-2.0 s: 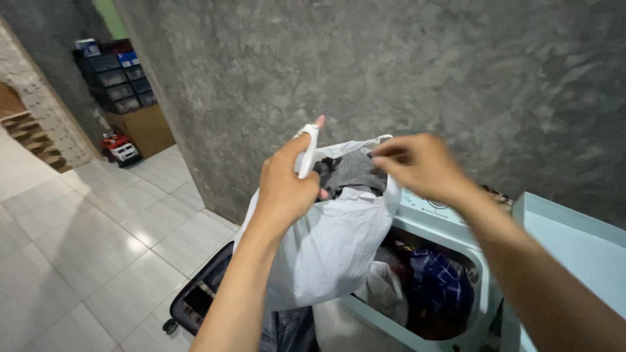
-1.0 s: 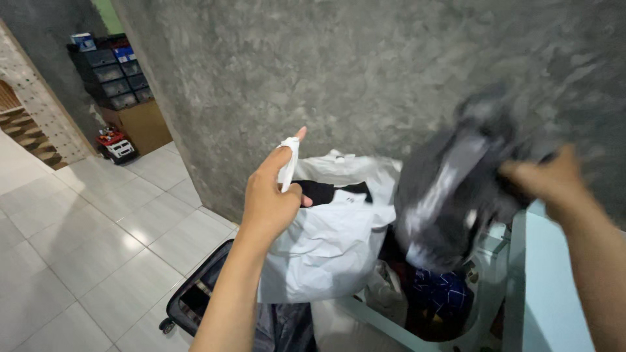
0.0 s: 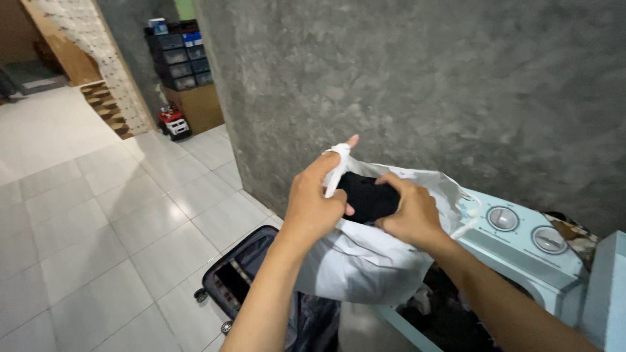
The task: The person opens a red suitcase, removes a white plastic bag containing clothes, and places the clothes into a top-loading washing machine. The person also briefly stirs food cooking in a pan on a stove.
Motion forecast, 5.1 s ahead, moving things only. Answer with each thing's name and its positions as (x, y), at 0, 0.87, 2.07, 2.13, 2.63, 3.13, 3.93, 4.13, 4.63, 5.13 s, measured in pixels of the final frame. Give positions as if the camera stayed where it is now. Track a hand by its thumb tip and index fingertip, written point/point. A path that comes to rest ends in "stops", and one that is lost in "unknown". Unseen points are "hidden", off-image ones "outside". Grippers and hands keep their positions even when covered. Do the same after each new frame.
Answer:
white plastic bag: (367, 254) (358, 257) (353, 258) (352, 260) (353, 244) (356, 248) (351, 263) (331, 261) (362, 259) (387, 258)
red and navy clothes bundle: hidden hidden (334, 211) (336, 207) (464, 130) (546, 160) hidden hidden hidden (473, 314)
black and slate-blue clothes bundle: hidden hidden hidden hidden hidden (353, 216) (377, 231) (381, 234) (363, 214) (431, 177)
left hand: (338, 194)/(352, 146) (340, 195)/(361, 145) (323, 212)/(343, 153) (316, 216)/(339, 157) (302, 207)/(310, 150) (313, 212)/(335, 158) (344, 212)/(371, 164) (317, 223)/(353, 184) (332, 237)/(344, 196) (315, 227)/(322, 182)

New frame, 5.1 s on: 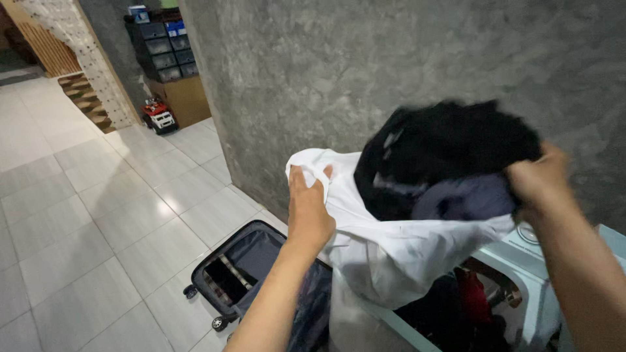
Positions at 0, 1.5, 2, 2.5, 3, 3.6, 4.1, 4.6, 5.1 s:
white plastic bag: (391, 244) (366, 205) (360, 200) (432, 250) (443, 249) (439, 228) (430, 154) (311, 168) (239, 242)
black and slate-blue clothes bundle: (445, 161) (505, 303) stops
blue and yellow clothes bundle: hidden (379, 205) hidden hidden hidden hidden (368, 261) stops
left hand: (320, 213)/(327, 169) (319, 153)/(368, 76) (299, 156)/(275, 134) (384, 211)/(376, 218) (432, 193)/(423, 204) (406, 149)/(400, 158) (418, 170)/(364, 103) (292, 200)/(287, 202) (246, 248)/(241, 251)
right hand: (500, 155)/(519, 141) (368, 265)/(379, 228) (401, 241)/(408, 238) (485, 267)/(461, 276) (510, 253)/(504, 255) (527, 202)/(520, 204) (529, 135)/(497, 138) (383, 227)/(377, 223) (383, 320)/(379, 279)

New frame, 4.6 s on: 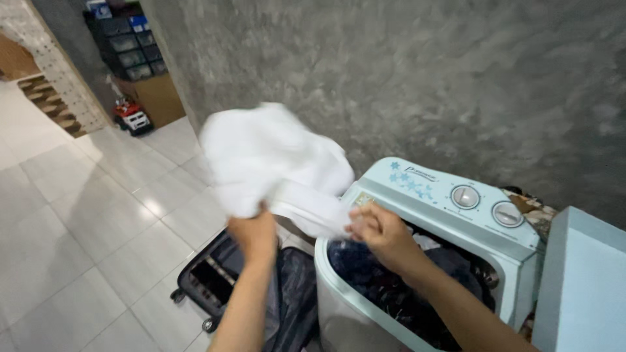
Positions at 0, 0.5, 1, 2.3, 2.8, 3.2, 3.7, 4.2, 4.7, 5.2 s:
white plastic bag: (279, 166) (218, 236) (225, 234) outside hidden hidden hidden hidden outside hidden
left hand: (262, 201)/(257, 203) (220, 254)/(215, 257) (228, 258)/(223, 257) outside outside unknown
right hand: (356, 222)/(350, 218) (366, 312)/(361, 271) (380, 314)/(383, 307) outside outside unknown

